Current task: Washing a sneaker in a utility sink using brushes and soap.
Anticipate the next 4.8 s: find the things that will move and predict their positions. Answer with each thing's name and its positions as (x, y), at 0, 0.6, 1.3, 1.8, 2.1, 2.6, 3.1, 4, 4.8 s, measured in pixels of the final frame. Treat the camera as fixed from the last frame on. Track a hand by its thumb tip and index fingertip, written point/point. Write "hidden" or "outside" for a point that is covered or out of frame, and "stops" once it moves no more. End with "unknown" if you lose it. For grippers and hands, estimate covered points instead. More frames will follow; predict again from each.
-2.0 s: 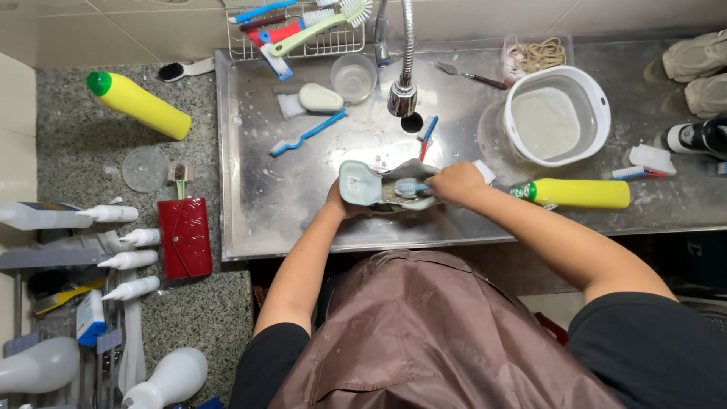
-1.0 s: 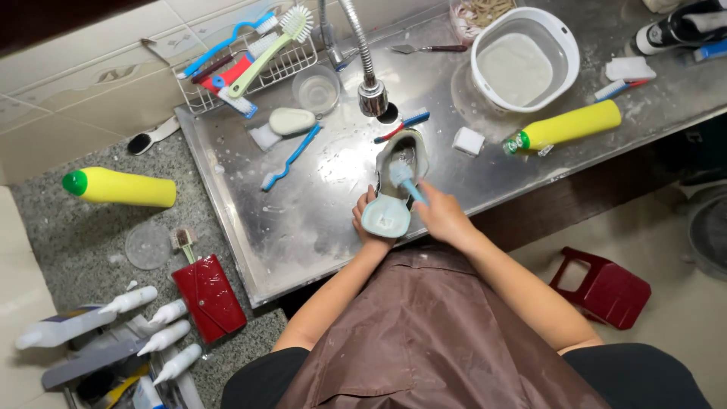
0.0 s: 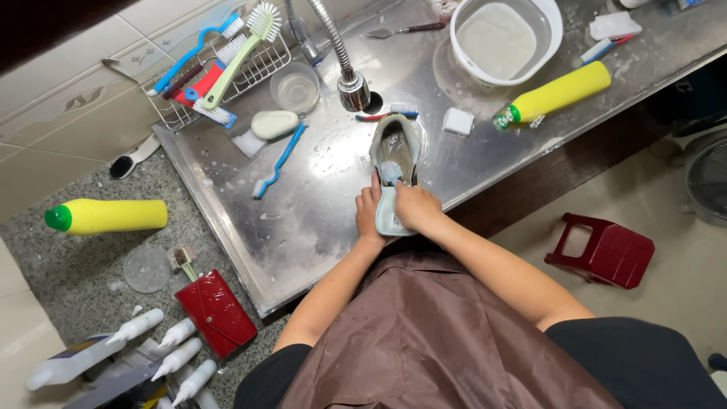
sneaker with pale blue tongue: (395, 170) (393, 173) (395, 173) (395, 166) (396, 166) (396, 160) (400, 157) (404, 162) (413, 155)
light blue scrub brush: (394, 180) (388, 153) (382, 168) (379, 163) (380, 166) (384, 149) (404, 158) (411, 158) (399, 158)
left hand: (394, 208)/(372, 179) (377, 153)/(365, 139) (365, 149)/(374, 140) (359, 146)/(362, 131) (359, 145)/(363, 131) (361, 143)/(362, 129) (365, 161)/(348, 136) (356, 145)/(356, 138) (386, 165)/(387, 157)
right hand: (400, 193)/(401, 182) (389, 170)/(391, 159) (384, 170)/(385, 159) (386, 173)/(381, 158) (387, 176)/(382, 162) (392, 160)/(385, 148) (417, 181)/(409, 159) (419, 175)/(409, 167) (394, 157)/(400, 151)

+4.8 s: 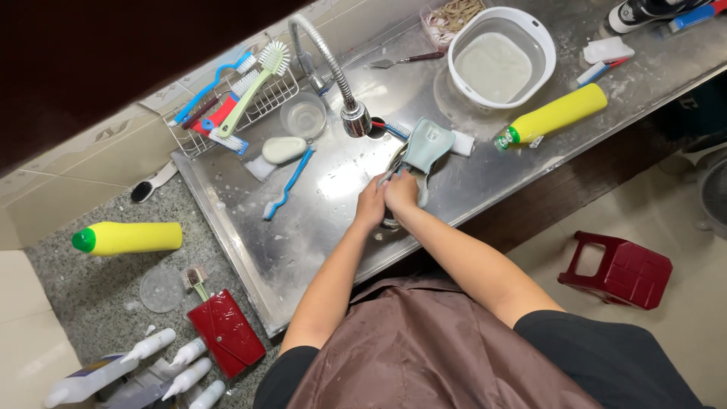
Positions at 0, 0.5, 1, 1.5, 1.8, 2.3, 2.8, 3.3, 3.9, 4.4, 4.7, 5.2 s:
sneaker with pale blue tongue: (411, 170) (402, 165) (394, 167) (399, 164) (400, 167) (395, 167) (399, 163) (412, 165) (419, 163) (435, 165) (424, 170) (430, 182)
light blue scrub brush: (398, 174) (390, 179) (397, 175) (403, 172) (398, 171) (389, 170) (393, 181) (407, 193) (408, 192) (413, 207) (413, 216) (417, 204)
left hand: (385, 180)/(386, 172) (380, 180)/(378, 163) (377, 185)/(373, 172) (383, 184)/(379, 172) (383, 189)/(381, 177) (383, 191)/(378, 178) (383, 186)/(378, 176) (391, 178)/(388, 170) (387, 199)/(386, 188) (389, 190)/(389, 181) (378, 207)/(381, 209) (383, 200)/(368, 200)
right hand: (393, 173)/(399, 167) (387, 188)/(392, 178) (385, 178)/(390, 176) (397, 191)/(407, 185) (393, 177)/(403, 172) (388, 171)/(389, 168) (398, 193)/(400, 187) (410, 198)/(411, 195) (410, 197)/(404, 205) (414, 211)/(405, 206) (423, 218)/(409, 217) (437, 203)/(416, 203)

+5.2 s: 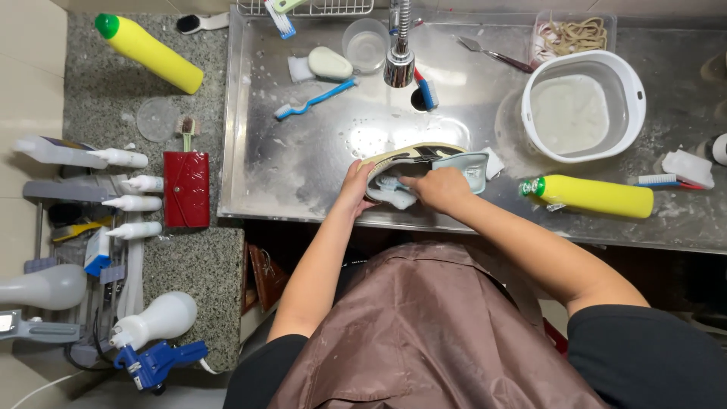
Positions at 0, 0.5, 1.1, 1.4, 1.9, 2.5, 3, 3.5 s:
sneaker with pale blue tongue: (423, 174) (421, 183) (418, 183) (417, 182) (419, 181) (421, 176) (415, 183) (412, 185)
light blue scrub brush: (396, 183) (385, 187) (386, 189) (386, 186) (378, 181) (385, 176) (393, 188) (385, 207)
right hand: (413, 192)/(396, 181) (413, 188)/(390, 179) (412, 187)/(391, 179) (413, 188)/(389, 179) (400, 191)/(379, 185) (407, 189)/(387, 176) (415, 191)/(392, 180) (392, 205)/(389, 194)

